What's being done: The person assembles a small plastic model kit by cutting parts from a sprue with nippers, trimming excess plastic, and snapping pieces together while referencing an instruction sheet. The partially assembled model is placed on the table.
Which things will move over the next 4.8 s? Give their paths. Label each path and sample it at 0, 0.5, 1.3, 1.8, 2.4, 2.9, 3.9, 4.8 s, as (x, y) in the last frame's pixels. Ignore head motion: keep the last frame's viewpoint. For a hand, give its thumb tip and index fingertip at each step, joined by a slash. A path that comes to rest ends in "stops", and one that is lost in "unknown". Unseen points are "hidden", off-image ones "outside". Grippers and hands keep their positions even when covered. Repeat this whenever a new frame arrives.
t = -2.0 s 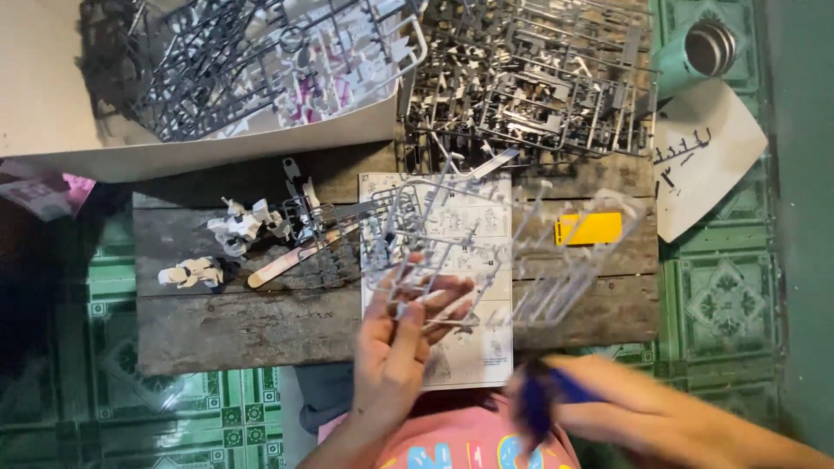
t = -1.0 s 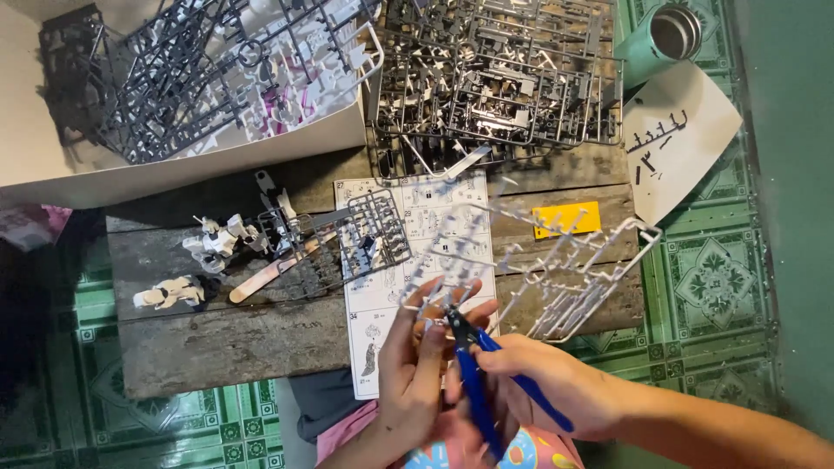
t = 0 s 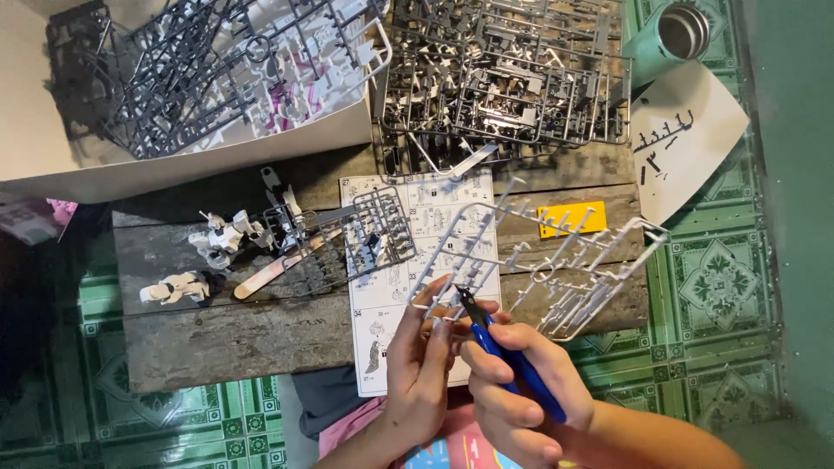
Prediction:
white plastic sprue: (534, 264) (525, 263) (513, 254) (500, 246) (515, 252) (518, 256) (518, 251) (528, 262)
blue-handled nippers: (498, 347) (491, 378) (476, 339) (475, 355) (482, 359) (482, 366) (479, 382) (469, 375)
left hand: (443, 324)/(444, 280) (444, 327)/(446, 273) (437, 316)/(423, 257) (428, 311)/(414, 251) (435, 320)/(435, 267) (429, 318)/(428, 275) (433, 320)/(431, 266) (441, 336)/(423, 301)
right hand: (493, 334)/(509, 374) (499, 384)/(455, 420) (466, 325)/(470, 362) (473, 343)/(447, 391) (472, 344)/(465, 393) (479, 354)/(452, 404) (485, 360)/(454, 425) (475, 364)/(464, 412)

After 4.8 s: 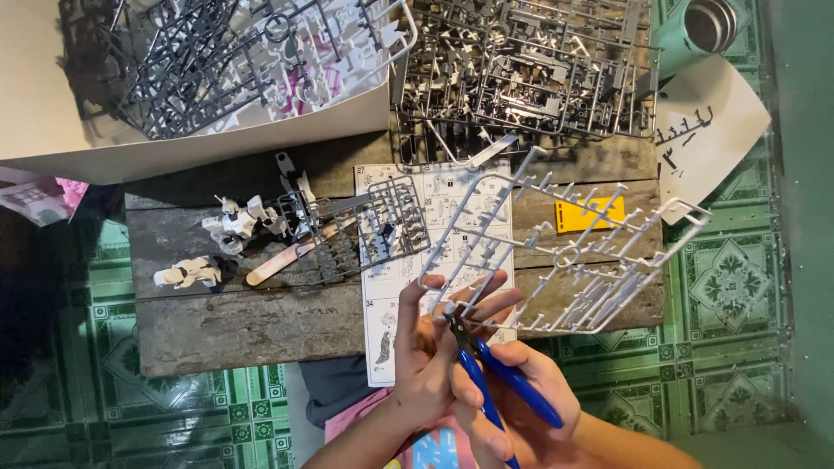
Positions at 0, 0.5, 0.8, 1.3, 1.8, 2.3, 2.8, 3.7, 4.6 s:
white plastic sprue: (558, 250) (553, 245) (539, 240) (529, 231) (597, 115) (573, 44) (580, 50) stops
blue-handled nippers: (486, 365) (489, 362) (487, 361) (716, 357) (795, 212) (724, 83) (689, 186) (571, 325) (728, 289)
small white plastic part: hidden hidden hidden hidden hidden hidden hidden (555, 326) (524, 317)
left hand: (462, 324)/(444, 288) (462, 325)/(442, 287) (466, 328)/(436, 283) (450, 313)/(420, 274) (431, 263)/(388, 177) (431, 253)/(425, 222) (445, 270)/(445, 246) (550, 337)/(553, 319) (535, 326)/(533, 302)
right hand: (492, 354)/(481, 401) (489, 351)/(497, 395) (486, 348)/(499, 385) (652, 343)/(642, 334) (710, 222)/(718, 193) (693, 88)/(670, 82) (653, 166)/(668, 144) (544, 327)/(543, 281) (792, 289)/(762, 240)

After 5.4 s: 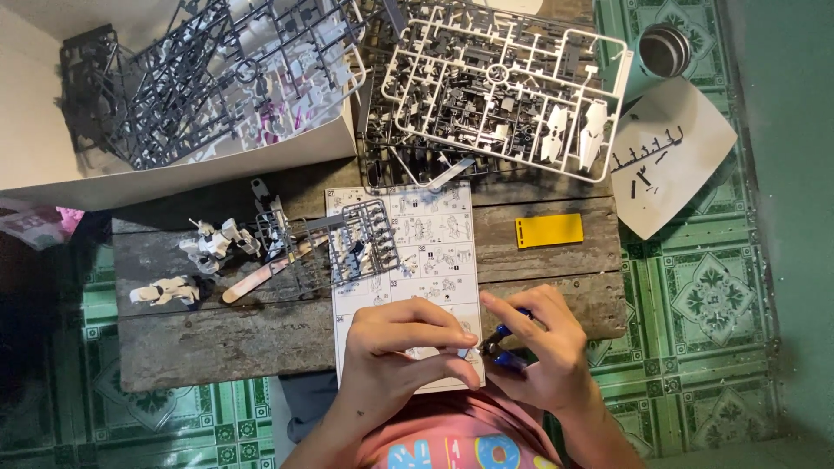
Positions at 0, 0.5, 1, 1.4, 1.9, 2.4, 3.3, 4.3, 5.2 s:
blue-handled nippers: (508, 347) (506, 346) (502, 349) (502, 350) (786, 330) (789, 313) (500, 342) (623, 331) (498, 327)
small white plastic part: (467, 350) (467, 354) (470, 354) (472, 354) (408, 307) (426, 316) (460, 345) (460, 340) (437, 323)
left hand: (479, 377)/(473, 341) (481, 378)/(475, 346) (483, 366)/(477, 343) (485, 363)/(479, 343) (416, 315)/(410, 302) (433, 331)/(422, 311) (450, 355)/(455, 334) (456, 348)/(460, 328) (439, 333)/(444, 312)
right hand: (476, 350)/(488, 298) (471, 369)/(488, 300) (474, 371)/(493, 300) (470, 367)/(490, 305) (816, 309)/(804, 293) (769, 293)/(783, 303) (476, 355)/(474, 300) (643, 323)/(627, 313) (477, 328)/(478, 281)

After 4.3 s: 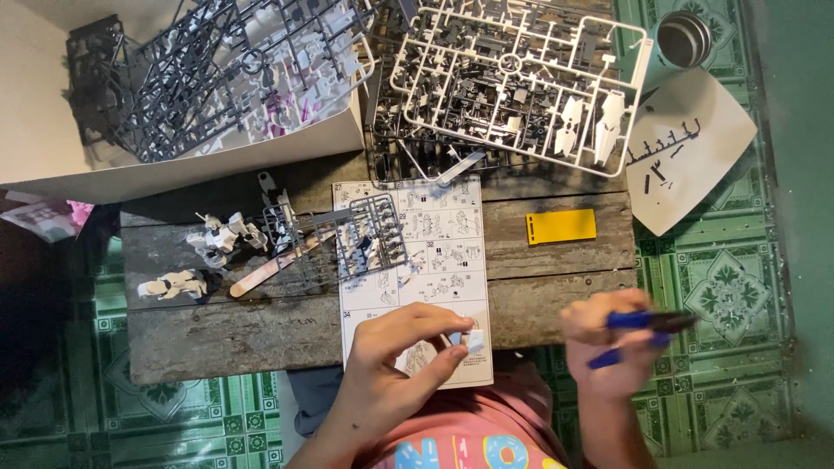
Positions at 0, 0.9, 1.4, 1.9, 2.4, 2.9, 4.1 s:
blue-handled nippers: (636, 330) (507, 325) (505, 330) (503, 335) (625, 325) (511, 343) (506, 341)
small white plastic part: (469, 339) (444, 320) (458, 326) (466, 332) (465, 330) (474, 343) (473, 344)
left hand: (465, 347)/(469, 326) (447, 330)/(452, 309) (456, 330)/(463, 308) (465, 339)/(467, 316) (466, 337)/(465, 318) (472, 353)/(466, 305) (472, 353)/(474, 338)
right hand: (657, 322)/(641, 312) (486, 326)/(487, 277) (480, 331)/(482, 281) (481, 331)/(480, 293) (595, 325)/(591, 295) (486, 342)/(479, 329) (488, 323)/(482, 307)

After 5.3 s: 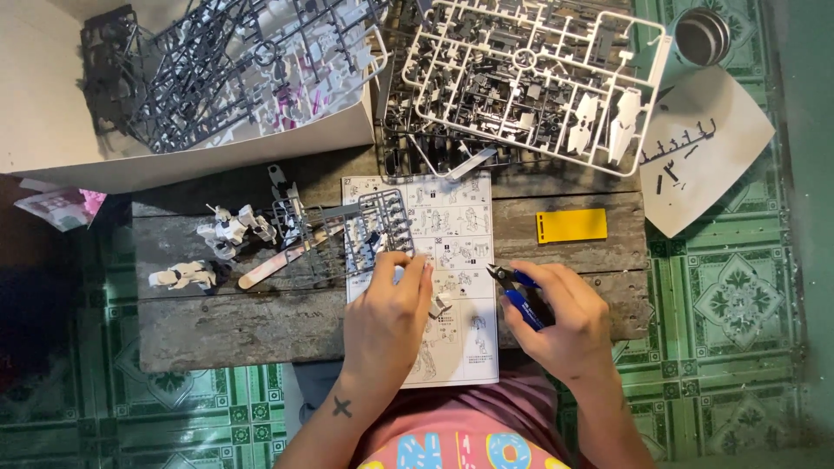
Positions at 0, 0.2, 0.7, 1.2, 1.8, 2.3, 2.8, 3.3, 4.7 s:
blue-handled nippers: (521, 294) (516, 295) (513, 318) (513, 325) (522, 336) (516, 334) (513, 340) (515, 343) (531, 341)
small white plastic part: hidden hidden (477, 312) (481, 327) (472, 337) (476, 338) (482, 349) (484, 354) (475, 326)
left hand: (428, 273)/(420, 267) (428, 279)/(425, 272) (472, 321)/(475, 302) (479, 336)/(482, 319) (469, 338)/(481, 318) (471, 340)/(479, 326) (478, 346)/(483, 336) (478, 353)/(481, 346) (475, 330)/(488, 325)
right hand: (508, 298)/(515, 267) (504, 297)/(511, 267) (500, 320)/(506, 280) (498, 334)/(505, 289) (507, 340)/(514, 297) (501, 345)/(508, 296) (490, 353)/(499, 303) (489, 360)/(498, 308) (510, 339)/(518, 302)

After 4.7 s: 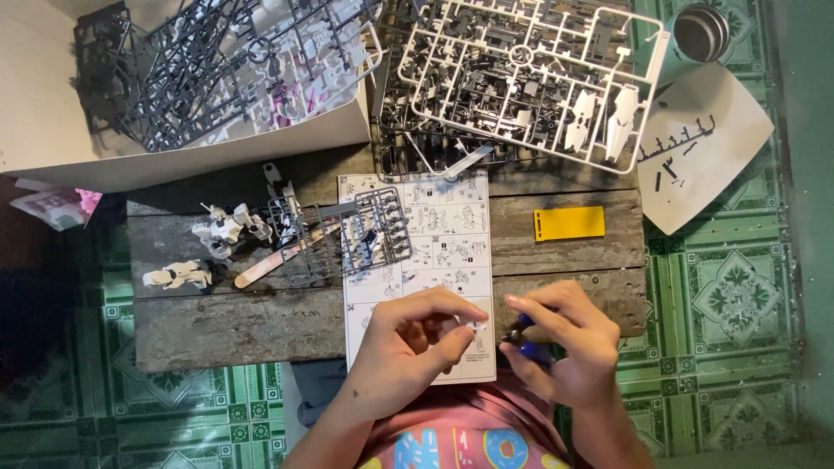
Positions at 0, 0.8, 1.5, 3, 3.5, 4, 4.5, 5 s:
blue-handled nippers: (526, 339) (520, 337) (607, 321) (645, 333) (538, 370) (535, 365) (541, 360) (534, 368)
small white plastic part: (469, 324) (483, 343) (474, 323) (481, 346) (493, 362) (483, 359) (471, 357) (474, 368)
left hand: (469, 329)/(482, 323) (488, 355)/(484, 338) (480, 338)/(485, 307) (480, 348)/(479, 345) (494, 370)/(485, 366) (489, 376)/(481, 351) (467, 368)/(460, 354) (468, 372)/(463, 363)
right hand: (505, 338)/(513, 300) (498, 333)/(513, 300) (591, 328)/(582, 306) (642, 346)/(618, 315) (498, 373)/(514, 349) (490, 365)/(508, 347) (508, 362)/(517, 315) (516, 375)/(515, 322)

